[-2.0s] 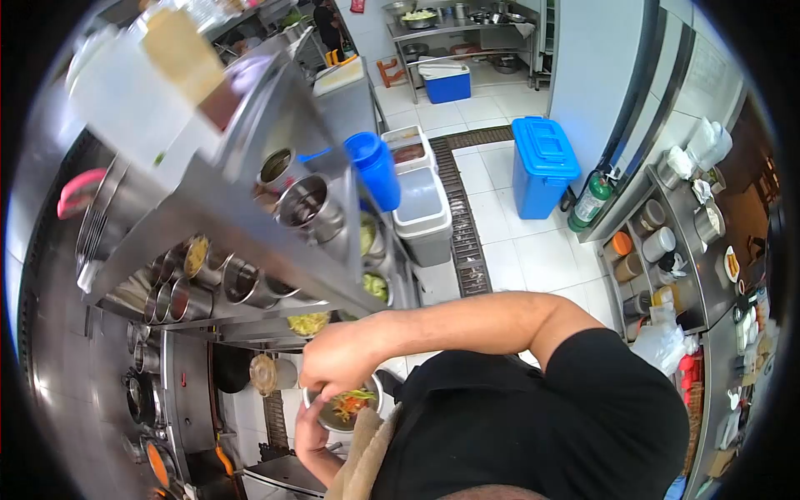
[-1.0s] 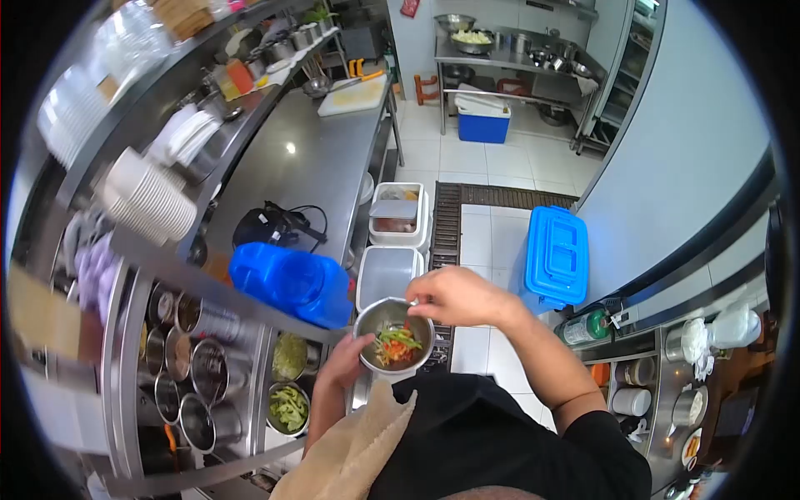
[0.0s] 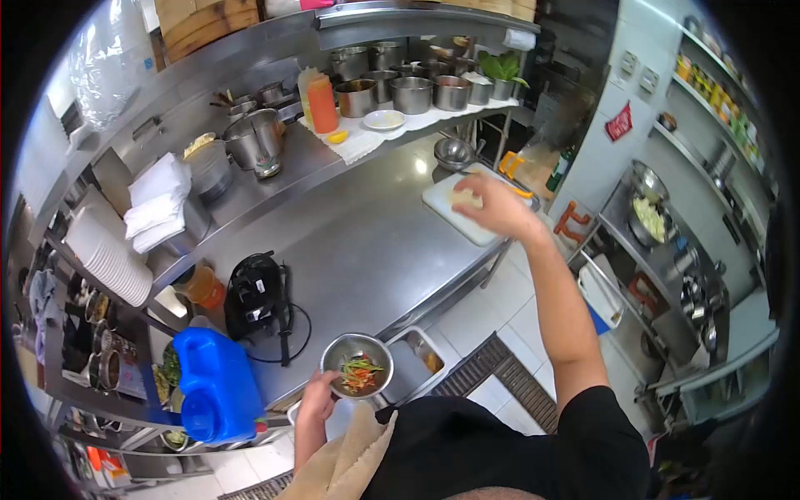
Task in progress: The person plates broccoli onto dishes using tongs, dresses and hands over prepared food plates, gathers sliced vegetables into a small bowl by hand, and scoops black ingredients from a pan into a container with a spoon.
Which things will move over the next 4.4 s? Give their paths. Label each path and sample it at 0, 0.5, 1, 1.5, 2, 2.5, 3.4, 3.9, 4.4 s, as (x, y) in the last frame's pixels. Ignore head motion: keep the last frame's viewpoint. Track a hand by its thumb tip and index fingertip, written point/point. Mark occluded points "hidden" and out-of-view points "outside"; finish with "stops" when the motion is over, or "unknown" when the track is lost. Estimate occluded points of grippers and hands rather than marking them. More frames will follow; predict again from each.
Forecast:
small steel bowl of sliced vegetables: (356, 365) (336, 353) (382, 314) (410, 237) (422, 222) outside outside hidden hidden
handful of carrot sticks: hidden hidden hidden hidden (440, 105) outside outside hidden hidden
left hand: (336, 371)/(337, 364) (335, 374)/(323, 365) (385, 333)/(368, 329) (401, 252)/(387, 253) (397, 225)/(387, 240) outside outside unknown
right hand: (462, 203)/(463, 187) (440, 60)/(439, 58) (425, 76)/(423, 75) (431, 58)/(429, 59) (437, 104)/(428, 105) outside outside unknown

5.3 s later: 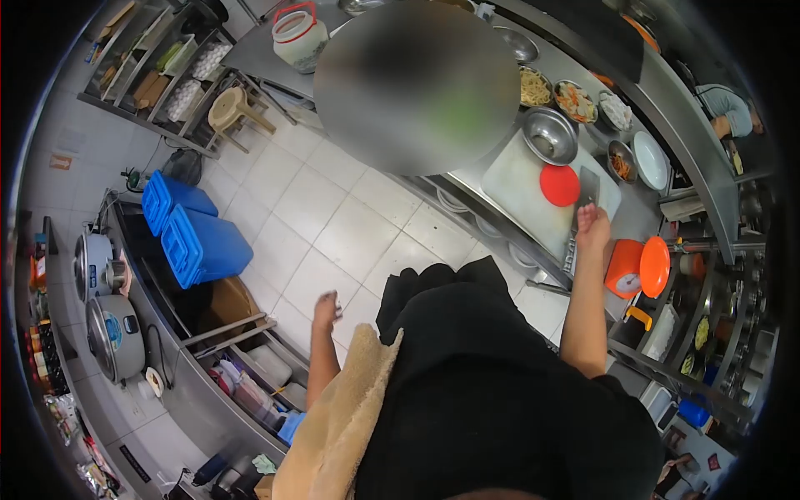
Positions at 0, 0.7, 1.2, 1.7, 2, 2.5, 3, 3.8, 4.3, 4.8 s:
clear plastic jar with red handle: (300, 40) (300, 40) (300, 40) (302, 41) (310, 53) (312, 54) (312, 42) (319, 35) (318, 34) (309, 36)
metal spoon: hidden hidden hidden (413, 64) (421, 63) (408, 69) (381, 59) (365, 22) (336, 25) (412, 61)
left hand: (334, 289)/(333, 291) (319, 106)/(312, 105) (261, 36)/(258, 41) (287, 15)/(296, 20) (286, 28)/(298, 32) (281, 34)/(292, 36) (287, 20)/(297, 27) (307, 11)/(310, 18) (305, 11)/(306, 20) (299, 13)/(300, 20)
right hand: (600, 206)/(595, 203) (411, 89)/(416, 88) (399, 75)/(413, 73) (411, 80)/(423, 79) (419, 66)/(428, 69) (410, 68)/(411, 72) (386, 62)/(382, 67) (371, 24)/(369, 31) (352, 31)/(350, 28) (414, 64)/(414, 69)

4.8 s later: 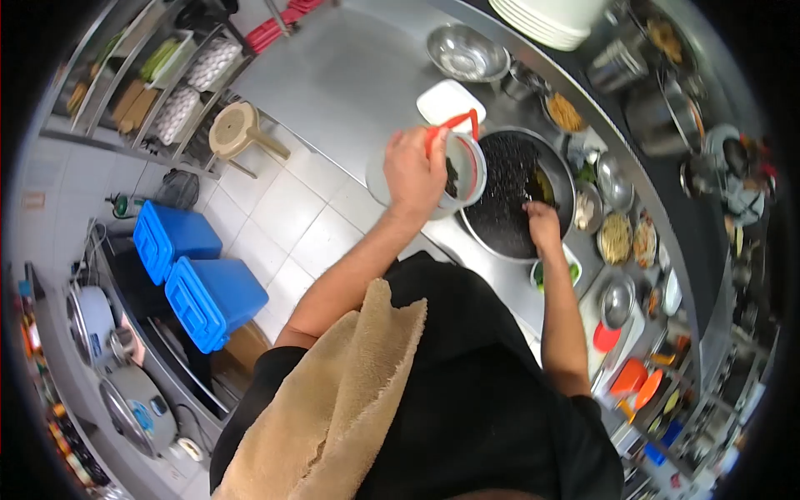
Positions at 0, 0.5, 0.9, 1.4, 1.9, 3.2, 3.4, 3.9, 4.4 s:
clear plastic jar with red handle: (440, 174) (453, 174) (455, 171) (459, 172) (459, 171) (461, 173) stops
metal spoon: (528, 197) (513, 205) (532, 207) (484, 189) (557, 199) (486, 186) (494, 188) (488, 192) (555, 241)
left hand: (440, 132)/(433, 141) (457, 128)/(447, 138) (457, 125)/(447, 137) (465, 127)/(450, 140) (461, 128)/(448, 134) (478, 132)/(462, 140) stops
right hand: (531, 207)/(526, 207) (525, 210)/(517, 209) (542, 219)/(533, 217) (504, 217)/(498, 199) (560, 224)/(560, 214) (506, 208)/(499, 195) (514, 218)/(509, 200) (508, 217)/(503, 202) (563, 255)/(560, 253)

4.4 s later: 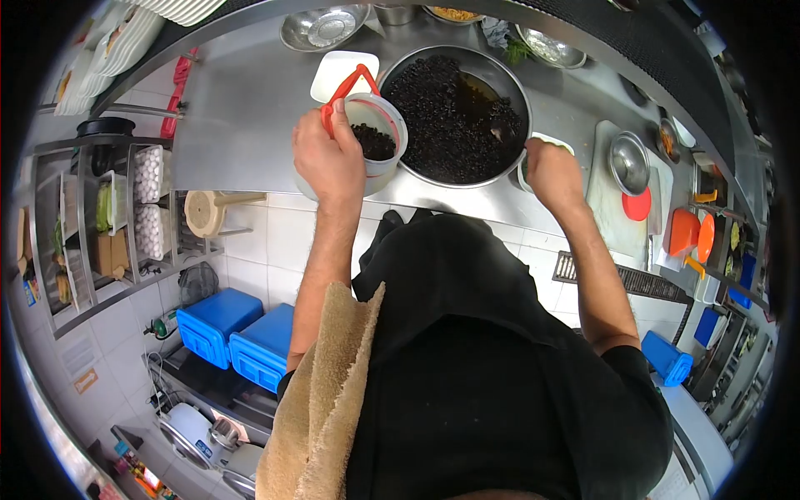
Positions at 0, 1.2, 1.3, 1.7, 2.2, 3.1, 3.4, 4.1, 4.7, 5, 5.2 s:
clear plastic jar with red handle: (369, 141) (373, 139) (374, 140) (369, 145) (338, 161) (333, 160) (340, 157) (354, 151) (364, 142) stops
metal spoon: (512, 142) (480, 133) (484, 128) (397, 142) (369, 145) (320, 154) (394, 123) (460, 125) (465, 128) (485, 124) (484, 116)
left hand: (340, 106)/(335, 121) (354, 103)/(346, 115) (354, 104)/(347, 115) (342, 112)/(337, 123) (298, 142)/(306, 151) (283, 142)/(296, 139) (289, 140)/(299, 138) (315, 124)/(315, 131) (337, 108)/(331, 121) (333, 108)/(328, 119) (334, 108)/(326, 116)
right hand: (529, 153)/(526, 151) (500, 140)/(489, 144) (504, 137)/(492, 140) (422, 149)/(412, 142) (378, 165)/(379, 160) (354, 156)/(353, 150) (426, 123)/(423, 127) (469, 130)/(465, 132) (482, 132)/(472, 138) (505, 134)/(495, 136) (505, 126)/(494, 129)

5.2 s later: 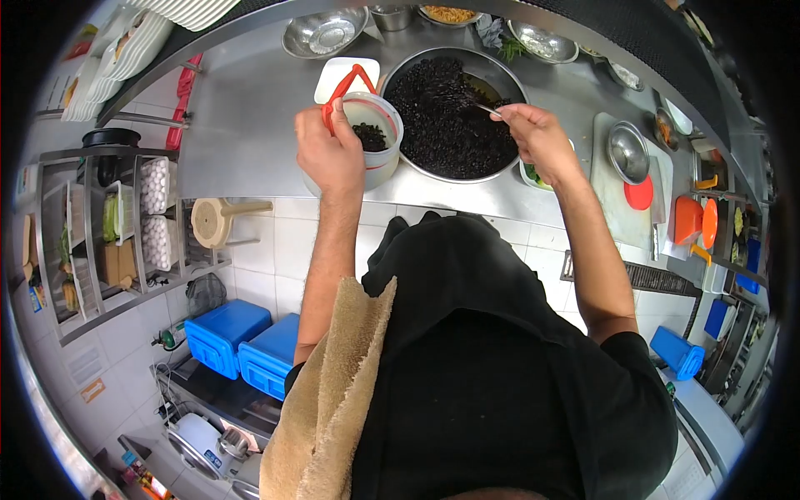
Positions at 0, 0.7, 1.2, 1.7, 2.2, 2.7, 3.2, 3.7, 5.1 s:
metal spoon: (482, 107) (391, 134) (493, 107) (464, 132) (455, 129) (483, 108) (389, 135) (438, 115) (464, 137)
left hand: (339, 104)/(332, 112) (333, 109)/(325, 114) (325, 117)/(320, 122) (325, 118)/(320, 124) (325, 120)/(319, 127) (348, 103)/(341, 110) (345, 106)/(338, 112) (333, 109)/(327, 117) (329, 115)/(324, 122)
right hand: (504, 116)/(493, 120) (426, 157)/(412, 142) (510, 119)/(509, 120) (476, 138)/(469, 140) (472, 129)/(464, 137) (504, 114)/(494, 120) (425, 159)/(410, 143) (475, 137)/(469, 130) (479, 141)/(469, 144)

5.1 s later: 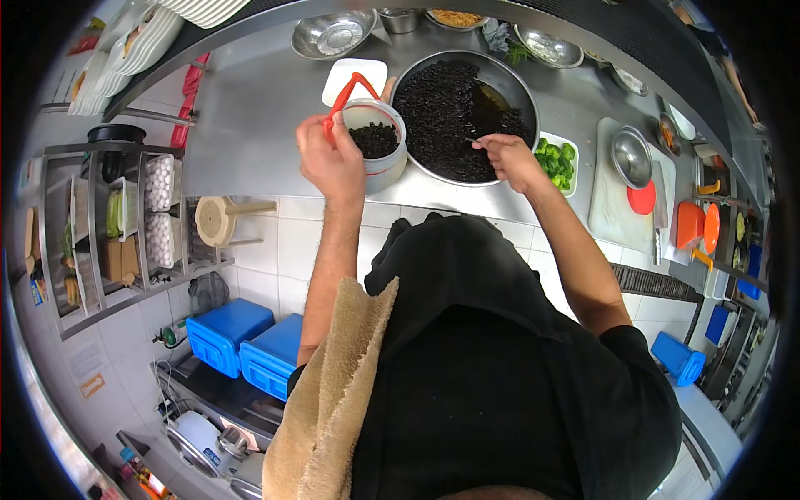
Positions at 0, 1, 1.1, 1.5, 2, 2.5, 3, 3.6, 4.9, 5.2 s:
clear plastic jar with red handle: (370, 142) (369, 143) (364, 144) (360, 150) (352, 151) (360, 148) (360, 145) stops
metal spoon: (470, 140) (389, 138) (383, 142) (387, 139) (369, 135) (353, 131) (490, 59) (479, 78) (477, 116) (479, 99)
left hand: (339, 115)/(333, 122) (338, 111)/(333, 118) (331, 116)/(327, 123) (326, 128)/(325, 134) (312, 131)/(314, 134) (313, 125)/(317, 125) (316, 123)/(317, 126) stops
right hand: (485, 144)/(475, 147) (424, 158)/(414, 147) (423, 161)/(411, 147) (416, 143)/(409, 136) (380, 137)/(377, 133) (393, 133)/(380, 125) (513, 69)/(503, 63) (494, 78)/(486, 72) (494, 117)/(485, 113) (500, 101)/(490, 96)

